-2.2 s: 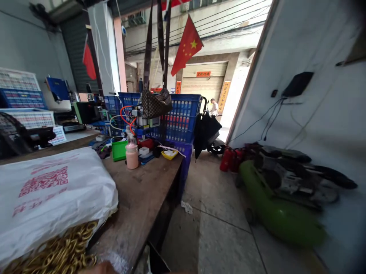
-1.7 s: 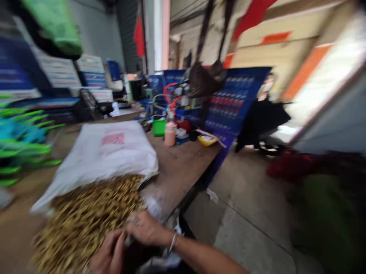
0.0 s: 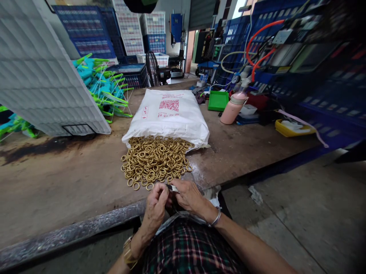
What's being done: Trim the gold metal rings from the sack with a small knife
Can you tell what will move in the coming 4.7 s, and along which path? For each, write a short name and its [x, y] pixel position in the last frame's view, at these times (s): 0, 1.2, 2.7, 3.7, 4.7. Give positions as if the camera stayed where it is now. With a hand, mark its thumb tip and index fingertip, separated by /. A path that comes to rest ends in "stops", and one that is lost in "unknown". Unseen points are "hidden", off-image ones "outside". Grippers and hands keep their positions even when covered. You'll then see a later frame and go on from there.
small knife: [173, 188] [193, 169] [179, 186] [186, 177] [184, 171]
handful of gold metal rings: [168, 189] [166, 198] [167, 190] [169, 195] [168, 182]
left hand: [168, 187]/[168, 196] [170, 187]/[169, 188] [167, 189]/[168, 196] [168, 193]/[171, 203] [168, 176]/[168, 176]
right hand: [178, 192]/[172, 191] [189, 171]/[188, 173] [174, 186]/[171, 189] [187, 181]/[182, 178] [176, 174]/[176, 177]

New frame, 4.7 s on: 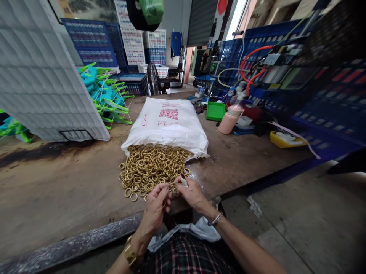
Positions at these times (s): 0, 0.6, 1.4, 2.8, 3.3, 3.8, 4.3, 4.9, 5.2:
small knife: [184, 182] [177, 187] [172, 198] [176, 190] [176, 191] [179, 191] [171, 199] [193, 169] [190, 169]
handful of gold metal rings: [168, 193] [170, 197] [166, 200] [162, 214] [166, 199] [167, 200] [165, 203] [161, 216] [161, 214]
left hand: [168, 187]/[168, 186] [170, 193]/[171, 200] [168, 195]/[166, 203] [166, 194]/[167, 196] [168, 199]/[170, 201] [167, 197]/[168, 204] [166, 197]/[165, 207] [165, 196]/[168, 202] [164, 197]/[168, 200]
right hand: [176, 184]/[175, 187] [170, 189]/[174, 194] [176, 201]/[172, 201] [177, 193]/[172, 191] [169, 189]/[172, 203] [173, 190]/[172, 197] [175, 203]/[169, 201] [191, 169]/[191, 170] [190, 170]/[190, 170]

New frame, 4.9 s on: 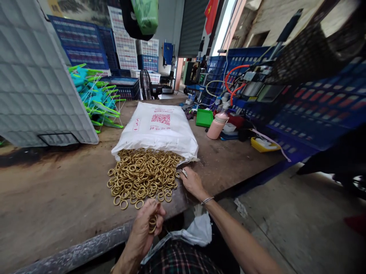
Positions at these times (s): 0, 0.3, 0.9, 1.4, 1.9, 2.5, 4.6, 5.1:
small knife: [184, 173] [182, 173] [166, 199] [166, 196] [168, 195] [160, 203] [170, 190] [171, 192]
gold metal ring: [178, 174] [178, 174] [158, 198] [155, 199] [158, 200] [154, 204] hidden hidden
left hand: [158, 201]/[160, 207] [156, 202]/[160, 205] [156, 197]/[157, 199] [156, 200]/[156, 205] [158, 203]/[158, 208] [157, 201]/[155, 211] unknown
right hand: [183, 173]/[183, 174] [182, 174]/[181, 174] [166, 200]/[160, 199] [159, 195]/[159, 200] [162, 194]/[164, 202] [166, 206]/[161, 205] [162, 196]/[162, 198] [162, 193]/[167, 199]

